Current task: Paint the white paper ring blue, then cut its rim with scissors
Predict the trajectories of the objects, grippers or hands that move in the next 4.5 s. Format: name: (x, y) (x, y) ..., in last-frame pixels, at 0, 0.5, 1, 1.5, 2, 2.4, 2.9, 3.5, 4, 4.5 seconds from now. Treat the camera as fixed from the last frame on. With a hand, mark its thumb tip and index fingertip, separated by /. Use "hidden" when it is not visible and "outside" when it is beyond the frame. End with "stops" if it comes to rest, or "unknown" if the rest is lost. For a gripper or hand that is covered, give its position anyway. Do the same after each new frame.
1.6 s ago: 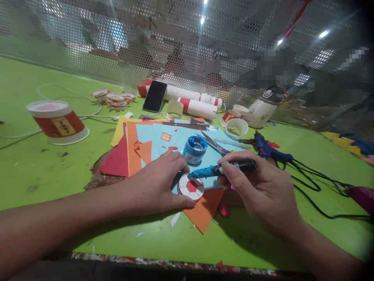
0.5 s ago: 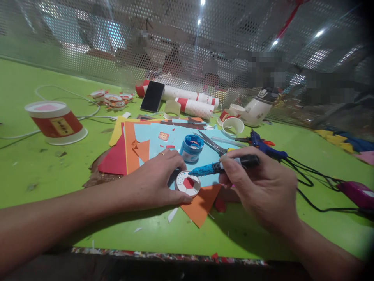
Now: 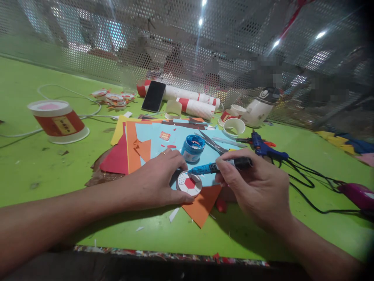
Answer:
black marker with blue paint-covered tip: (219, 166) (218, 171) (232, 169) (223, 170) (221, 171) (220, 173) (243, 169) (219, 171) (216, 171) (214, 174)
right hand: (217, 162)/(219, 166) (214, 167)/(216, 172) (223, 166)/(228, 166) (218, 164)/(224, 174) (214, 166)/(223, 175) (211, 166)/(220, 176) (233, 163)/(239, 167) (216, 164)/(219, 171) (211, 167)/(215, 171) (210, 169)/(214, 177)

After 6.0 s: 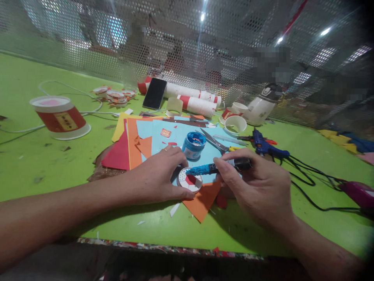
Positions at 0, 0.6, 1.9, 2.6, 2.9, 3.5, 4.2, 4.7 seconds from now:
black marker with blue paint-covered tip: (218, 167) (225, 164) (225, 164) (221, 165) (219, 166) (238, 165) (223, 166) (221, 165)
right hand: (216, 161)/(221, 167) (223, 155)/(227, 163) (222, 155)/(227, 163) (217, 156)/(222, 166) (215, 157)/(221, 168) (227, 157)/(231, 164) (220, 157)/(224, 165) (219, 155)/(225, 168)

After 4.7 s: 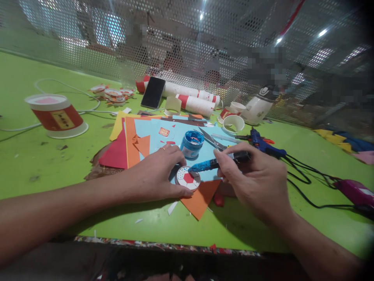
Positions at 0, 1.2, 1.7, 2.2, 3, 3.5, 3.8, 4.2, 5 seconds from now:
black marker with blue paint-covered tip: (219, 163) (222, 165) (218, 165) (216, 166) (222, 163) (220, 163) (219, 164) (219, 164) (240, 153)
right hand: (217, 153)/(222, 166) (218, 154)/(223, 163) (217, 155)/(221, 165) (212, 160)/(217, 168) (220, 152)/(225, 163) (216, 153)/(222, 165) (216, 155)/(221, 166) (218, 153)/(221, 165) (246, 138)/(246, 151)

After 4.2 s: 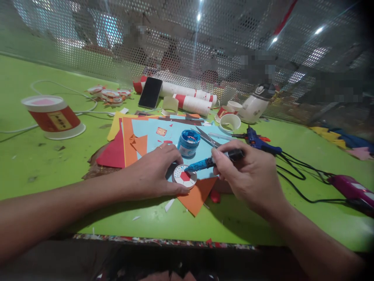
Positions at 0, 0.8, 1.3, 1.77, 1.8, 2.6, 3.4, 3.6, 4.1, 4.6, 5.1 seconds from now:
black marker with blue paint-covered tip: (213, 162) (233, 150) (240, 141) (243, 128) (243, 128) (209, 126) (205, 129) (211, 123) (236, 113) (223, 123) (219, 127)
left hand: (188, 190)/(181, 170) (189, 188)/(181, 169) (186, 188)/(184, 165) (182, 191)/(189, 166) (183, 191)/(189, 166) (182, 192)/(182, 170) stops
right hand: (212, 151)/(216, 162) (238, 136)/(239, 148) (243, 134)/(241, 137) (253, 116)/(242, 125) (253, 115)/(242, 124) (206, 121)/(211, 133) (200, 127)/(203, 136) (212, 118)/(209, 128) (247, 98)/(239, 120) (235, 106)/(228, 122) (224, 111)/(223, 128)

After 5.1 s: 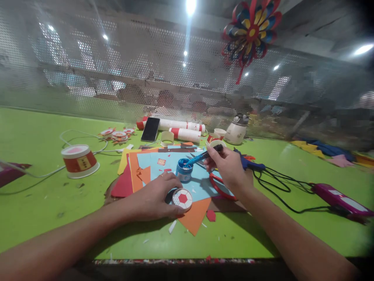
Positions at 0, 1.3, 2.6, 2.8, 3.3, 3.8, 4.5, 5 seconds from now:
black marker with blue paint-covered tip: (205, 155) (213, 165) (196, 178) (196, 178) (196, 179) (195, 182) (199, 179) (197, 179)
right hand: (205, 145)/(209, 155) (214, 152)/(216, 161) (196, 173)/(198, 177) (194, 173)/(196, 177) (194, 174)/(196, 177) (192, 179)/(194, 182) (196, 173)/(198, 177) (195, 174)/(197, 178)

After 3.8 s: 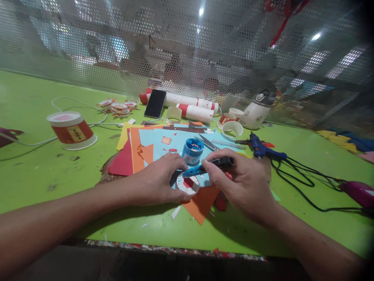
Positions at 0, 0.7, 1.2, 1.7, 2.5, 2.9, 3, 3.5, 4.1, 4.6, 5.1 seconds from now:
black marker with blue paint-covered tip: (207, 167) (212, 164) (211, 164) (209, 166) (216, 164) (212, 164) (212, 164) (211, 165) (216, 164) (214, 164) (213, 165)
right hand: (204, 164)/(205, 168) (209, 157)/(211, 162) (208, 157)/(209, 163) (207, 161)/(207, 167) (212, 157)/(215, 165) (210, 158)/(211, 164) (209, 157)/(210, 164) (209, 158)/(210, 166) (212, 154)/(217, 164) (208, 157)/(213, 166) (208, 158)/(213, 166)

